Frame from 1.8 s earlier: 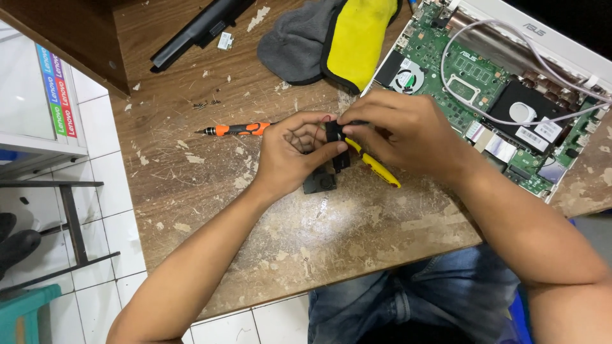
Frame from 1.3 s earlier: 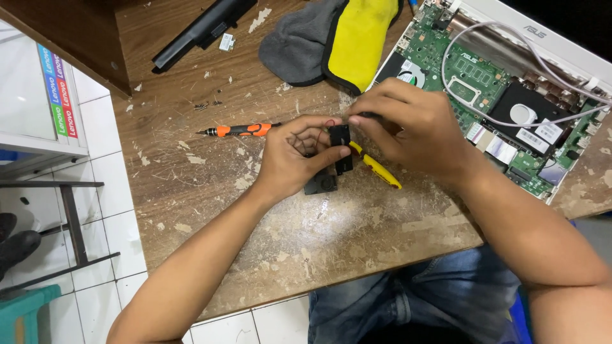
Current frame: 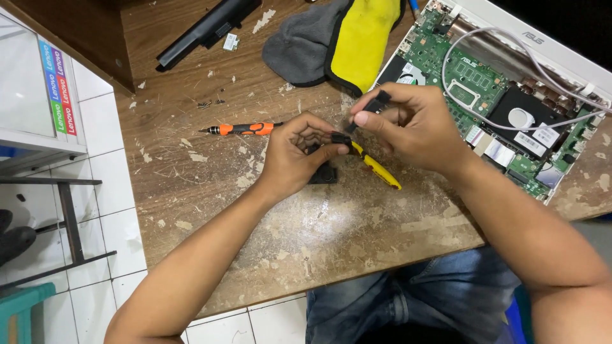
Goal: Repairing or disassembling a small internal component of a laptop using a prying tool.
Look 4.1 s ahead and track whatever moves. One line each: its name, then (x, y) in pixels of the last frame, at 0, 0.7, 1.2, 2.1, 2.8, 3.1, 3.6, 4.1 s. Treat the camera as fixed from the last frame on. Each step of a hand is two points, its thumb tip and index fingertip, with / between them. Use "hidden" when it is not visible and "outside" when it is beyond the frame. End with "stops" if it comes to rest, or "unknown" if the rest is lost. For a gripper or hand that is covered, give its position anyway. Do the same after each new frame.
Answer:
black-handled metal prying tool: (371, 108) (363, 119) (364, 121) (362, 126) (360, 136) hidden hidden hidden
left hand: (346, 148)/(336, 129) (350, 156)/(339, 140) (346, 150)/(332, 137) (344, 148)/(340, 117) (346, 153)/(342, 124) (346, 155)/(343, 126) (348, 156)/(349, 126) (343, 148)/(341, 117)
right hand: (360, 122)/(354, 114) (349, 133)/(344, 128) (350, 137)/(343, 127) (339, 132)/(339, 128) (343, 138)/(336, 138) (349, 130)/(343, 130) (346, 128)/(342, 128) (347, 125)/(343, 127)

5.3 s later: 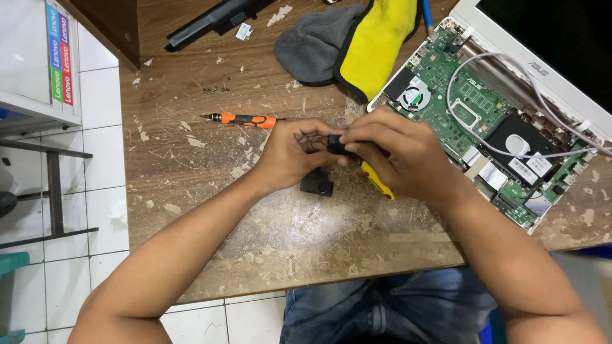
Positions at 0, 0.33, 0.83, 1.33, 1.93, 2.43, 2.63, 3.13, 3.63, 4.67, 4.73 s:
black rectangular laptop speaker: (338, 145) (333, 144) (333, 143) (339, 134) (343, 152) (344, 151) (345, 150) (346, 163) (348, 165) (349, 153) (347, 156)
black-handled metal prying tool: hidden hidden hidden (372, 130) (361, 132) (359, 128) hidden hidden hidden (363, 137) (362, 137)
left hand: (346, 163)/(345, 135) (346, 162)/(345, 137) (340, 158)/(341, 133) (342, 140)/(343, 118) (344, 153)/(338, 142) (339, 147)/(339, 138) (339, 146)/(339, 137) (342, 153)/(339, 145) (345, 153)/(341, 145) (343, 154)/(335, 126) (344, 154)/(340, 123)
right hand: (347, 141)/(342, 142) (339, 150)/(333, 150) (339, 155)/(328, 152) (356, 133)/(347, 124) (344, 135)/(340, 129) (350, 127)/(344, 124) (350, 132)/(343, 130) (343, 138)/(330, 144) (338, 142)/(328, 143) (344, 136)/(339, 135) (343, 136)/(338, 135)

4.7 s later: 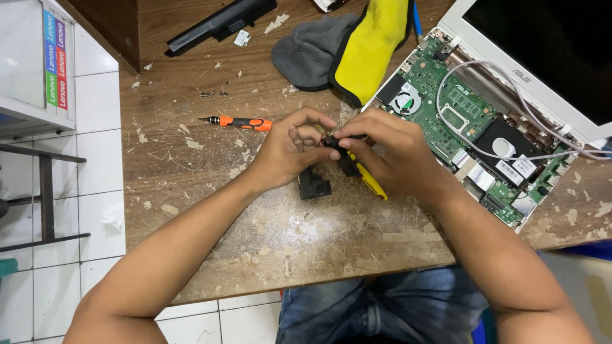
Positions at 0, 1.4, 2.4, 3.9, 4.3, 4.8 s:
black rectangular laptop speaker: (341, 157) (336, 146) (337, 140) (337, 134) (335, 133) (334, 130)
black-handled metal prying tool: (356, 138) (358, 138) (362, 131) (375, 126) (379, 123) (386, 120)
left hand: (338, 155)/(335, 125) (332, 142)/(327, 129) (332, 139)/(325, 123) (329, 134)/(324, 117) (328, 134)/(326, 116) (326, 136)/(322, 121)
right hand: (338, 137)/(333, 136) (342, 141)/(336, 137) (345, 134)/(342, 132) (361, 132)/(350, 118) (365, 131)/(352, 112) (369, 134)/(364, 110)

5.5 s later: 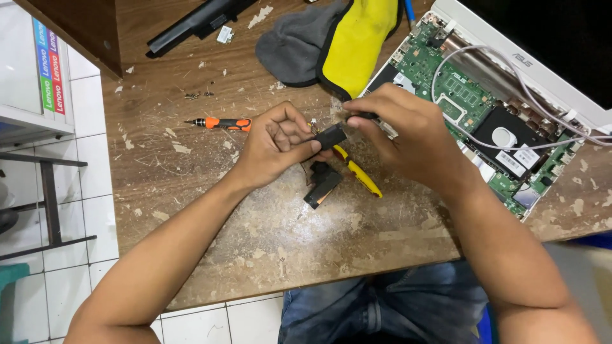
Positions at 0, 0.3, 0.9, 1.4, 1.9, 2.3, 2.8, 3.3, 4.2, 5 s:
black rectangular laptop speaker: (328, 138) (330, 141) (328, 141) (323, 143) (325, 143) (326, 139) (326, 138) (317, 117) (315, 121) (302, 124)
black-handled metal prying tool: (361, 116) (355, 123) (359, 118) (353, 125) (347, 131) (355, 118) (363, 111) (348, 132) (341, 143) (343, 143)
black L-shaped speaker with copper strip: (322, 183) (322, 182) (323, 182) (324, 183) (325, 183) (323, 182) (321, 181) (316, 177) (312, 176) (324, 175)
left hand: (319, 147)/(308, 133) (322, 148)/(315, 126) (323, 149)/(316, 123) (323, 148)/(318, 117) (325, 149)/(320, 118) (321, 147)/(317, 117) (320, 146)/(317, 120) (311, 133)/(292, 112) (314, 134)/(312, 122) (314, 129)/(309, 106)
right hand: (348, 125)/(346, 110) (344, 131)/(338, 121) (344, 126)/(343, 114) (329, 135)/(324, 126) (330, 140)/(326, 129) (345, 119)/(340, 120) (350, 115)/(349, 108) (339, 140)/(328, 134) (328, 152)/(321, 146) (335, 152)/(327, 146)

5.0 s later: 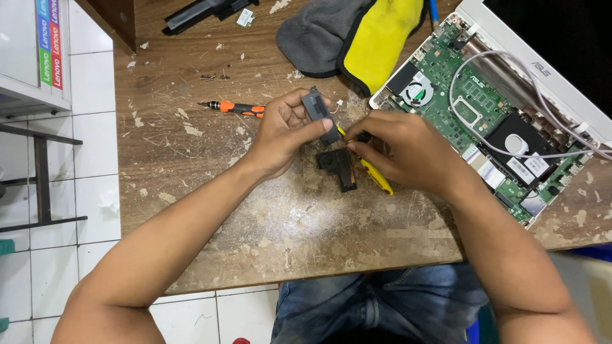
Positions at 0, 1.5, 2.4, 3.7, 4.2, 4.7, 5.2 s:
black rectangular laptop speaker: (320, 116) (322, 118) (328, 132) (333, 129) (329, 133) (330, 136) (330, 140)
black-handled metal prying tool: (361, 138) (376, 127) (365, 125) hidden hidden (367, 122) (364, 124)
left hand: (333, 121)/(329, 97) (325, 104)/(319, 116) (338, 121)/(330, 137) (344, 118)/(341, 137) (321, 109)/(329, 128) (346, 138)/(341, 129) (343, 149)/(339, 132)
right hand: (353, 146)/(345, 139) (361, 132)/(353, 127) (354, 127)/(347, 125) (352, 126)/(347, 125) (343, 132)/(338, 130) (357, 119)/(353, 116) (355, 123)/(350, 120)

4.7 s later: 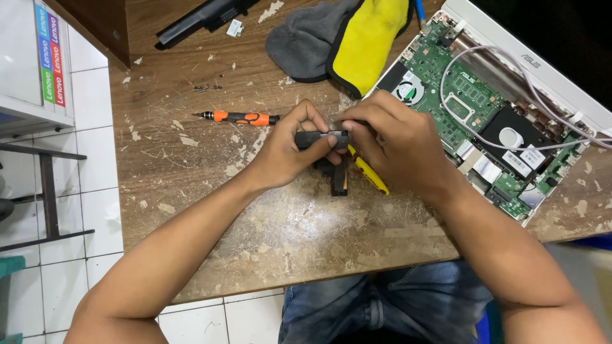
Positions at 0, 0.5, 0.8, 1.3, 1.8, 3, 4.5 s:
black rectangular laptop speaker: (321, 140) (322, 143) (321, 145) (325, 126) (330, 129) stops
left hand: (337, 141)/(332, 132) (336, 152)/(330, 135) (336, 149)/(330, 136) (332, 131)/(319, 101) (331, 130)/(333, 113) (328, 125)/(331, 128) (328, 125)/(329, 129)
right hand: (346, 122)/(341, 119) (344, 126)/(340, 123) (341, 132)/(336, 130) (345, 135)/(338, 128) (340, 133)/(334, 131) (343, 131)/(340, 131) (339, 135)/(334, 135)

